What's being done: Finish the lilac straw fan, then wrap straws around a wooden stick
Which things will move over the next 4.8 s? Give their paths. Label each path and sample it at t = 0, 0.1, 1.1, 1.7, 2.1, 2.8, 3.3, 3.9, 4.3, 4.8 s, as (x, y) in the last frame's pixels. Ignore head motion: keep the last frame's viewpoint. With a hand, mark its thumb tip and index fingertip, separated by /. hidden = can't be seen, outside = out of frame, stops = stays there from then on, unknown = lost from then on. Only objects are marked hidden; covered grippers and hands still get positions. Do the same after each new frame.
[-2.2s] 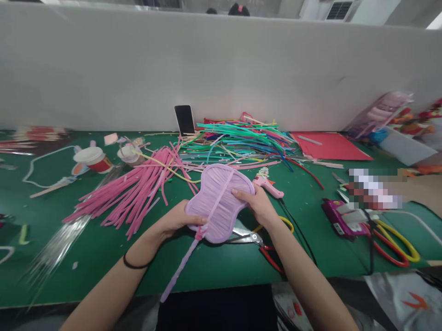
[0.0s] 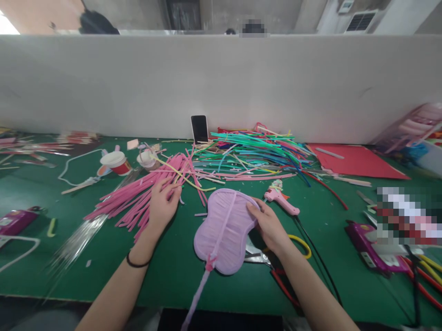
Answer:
lilac straw fan: (224, 230) (222, 229) (239, 225) (219, 218) stops
short lilac straw piece: (205, 190) (205, 190) (201, 193) (209, 196) (237, 210) (230, 212) (229, 216) (228, 212) (231, 217) (228, 210)
left hand: (180, 189)/(180, 186) (185, 191)/(187, 188) (193, 198)/(194, 196) (204, 198)/(206, 198) (228, 212)/(228, 211) (222, 212)/(221, 213) (223, 221)/(221, 224) (221, 211)/(220, 215) (228, 225)/(229, 229) (225, 210)/(223, 214)
right hand: (247, 203)/(245, 199) (244, 204)/(242, 199) (264, 201)/(262, 195) (236, 208)/(246, 183) (233, 212)/(232, 211) (228, 216)/(227, 213) (225, 220)/(229, 221) (228, 217)/(229, 216) (228, 218)/(235, 224) (231, 210)/(233, 217)

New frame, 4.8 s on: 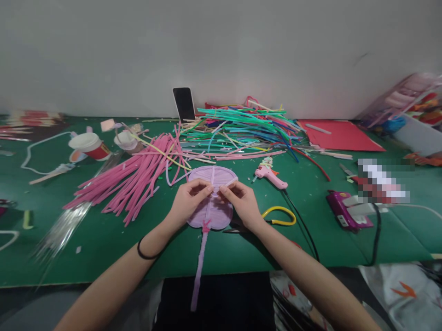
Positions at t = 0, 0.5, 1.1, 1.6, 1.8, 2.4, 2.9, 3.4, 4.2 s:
short lilac straw piece: (218, 188) (218, 198) (217, 190) (219, 197) (224, 185) (222, 199) (216, 190) (221, 198) (222, 196)
left hand: (214, 188)/(213, 193) (217, 204)/(214, 208) (215, 192)/(215, 195) (218, 206)/(215, 211) (219, 193)/(219, 191) (223, 205)/(219, 212) (215, 190)/(214, 192) (220, 202)/(217, 206) (222, 203)/(220, 207)
right hand: (220, 188)/(223, 195) (216, 198)/(224, 203) (218, 192)/(220, 197) (216, 200)/(223, 205) (226, 185)/(227, 190) (219, 200)/(227, 205) (220, 192)/(222, 198) (219, 200)/(225, 204) (222, 196)/(227, 200)

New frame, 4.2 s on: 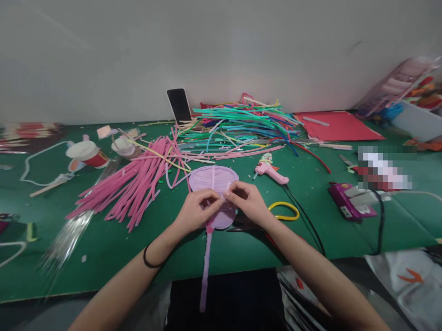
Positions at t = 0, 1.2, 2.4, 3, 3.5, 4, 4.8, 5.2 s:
left hand: (224, 203)/(223, 207) (223, 198)/(218, 204) (214, 190)/(213, 196) (216, 191)/(212, 196) (217, 195)/(213, 199) (220, 194)/(219, 197) (218, 200)/(212, 207) (216, 192)/(213, 200)
right hand: (223, 196)/(230, 200) (223, 195)/(229, 198) (224, 191)/(223, 195) (215, 200)/(216, 205) (220, 195)/(223, 200) (223, 190)/(227, 197) (222, 200)/(221, 203) (221, 199)/(223, 204)

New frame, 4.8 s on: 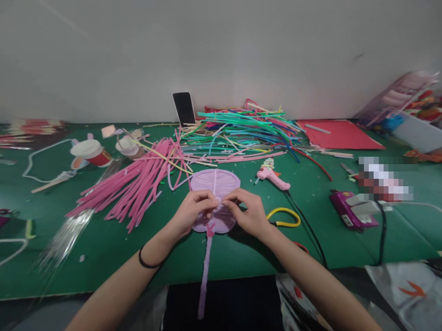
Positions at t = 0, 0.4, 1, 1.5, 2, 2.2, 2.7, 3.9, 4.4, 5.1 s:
short lilac straw piece: (219, 201) (218, 196) (216, 200) (216, 214) (213, 197) (211, 192) (204, 207) (195, 221) stops
pink hot glue gun: (271, 175) (271, 175) (271, 175) (271, 175) (271, 175) (270, 174) (273, 184) (237, 242) (240, 241) (235, 240)
left hand: (220, 203)/(213, 210) (218, 195)/(214, 203) (221, 199)/(214, 207) (220, 217)/(213, 221) (217, 198)/(213, 203) (213, 193)/(210, 202) (206, 209)/(204, 206) (194, 226)/(195, 223) stops
right hand: (224, 203)/(222, 207) (222, 202)/(224, 207) (221, 205)/(220, 203) (217, 216)/(218, 215) (252, 181)/(251, 173) (270, 183)/(275, 174) (275, 187)/(272, 184) (245, 251)/(226, 244) (248, 249)/(235, 249) (244, 250)/(226, 244)

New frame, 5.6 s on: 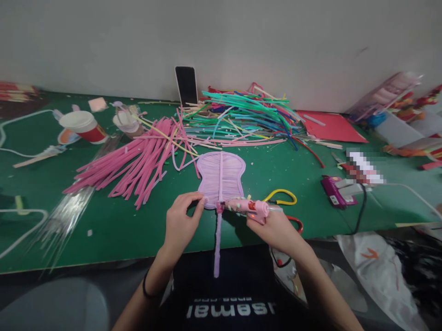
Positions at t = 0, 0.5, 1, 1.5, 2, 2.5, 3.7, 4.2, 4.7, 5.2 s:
short lilac straw piece: (205, 198) (206, 197) (205, 198) (205, 198) (205, 197) (214, 204) (220, 205) stops
pink hot glue gun: (251, 208) (251, 206) (251, 207) (250, 208) (251, 209) (263, 196) (267, 197) stops
left hand: (204, 201)/(205, 200) (205, 201)/(206, 200) (204, 201)/(204, 199) (204, 201)/(205, 200) (204, 201)/(205, 199) (212, 209)/(216, 208) (219, 206)/(216, 206) (219, 205)/(218, 202) stops
right hand: (253, 218)/(240, 216) (253, 218)/(249, 224) unknown

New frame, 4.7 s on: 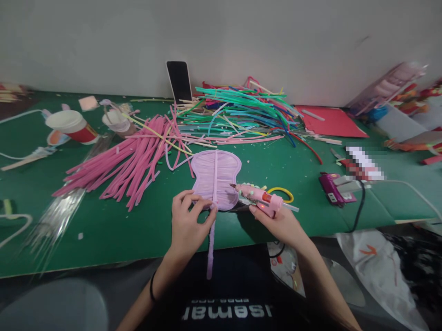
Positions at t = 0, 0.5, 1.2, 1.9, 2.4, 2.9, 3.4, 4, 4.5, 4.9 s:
lilac straw fan: (215, 179) (215, 179) (212, 181) (187, 162) (158, 160) (205, 158) (220, 170) (216, 169) (232, 163) (236, 150)
short lilac straw piece: (213, 206) (214, 206) (207, 205) (160, 190) (137, 189) (174, 171) (195, 176) (193, 174) (211, 174) (217, 171)
pink hot glue gun: (262, 197) (260, 198) (274, 174) (267, 173) (266, 165) (270, 151) (270, 151) (270, 151) hidden hidden
left hand: (213, 208)/(213, 204) (214, 206)/(215, 202) (201, 226)/(199, 230) (148, 209)/(151, 206) (132, 207)/(132, 208) (173, 171)/(165, 187) (175, 112)/(175, 123) (189, 83)/(160, 63) (187, 92)/(180, 88) (222, 154)/(223, 158)
right hand: (251, 207)/(242, 191) (249, 209)/(242, 194) (270, 180)/(277, 177) (267, 177)/(274, 171) (255, 169)/(260, 161) (236, 145)/(231, 135) (247, 155)/(244, 149) (247, 156)/(243, 149) (264, 147)/(260, 141) (278, 128)/(272, 124)

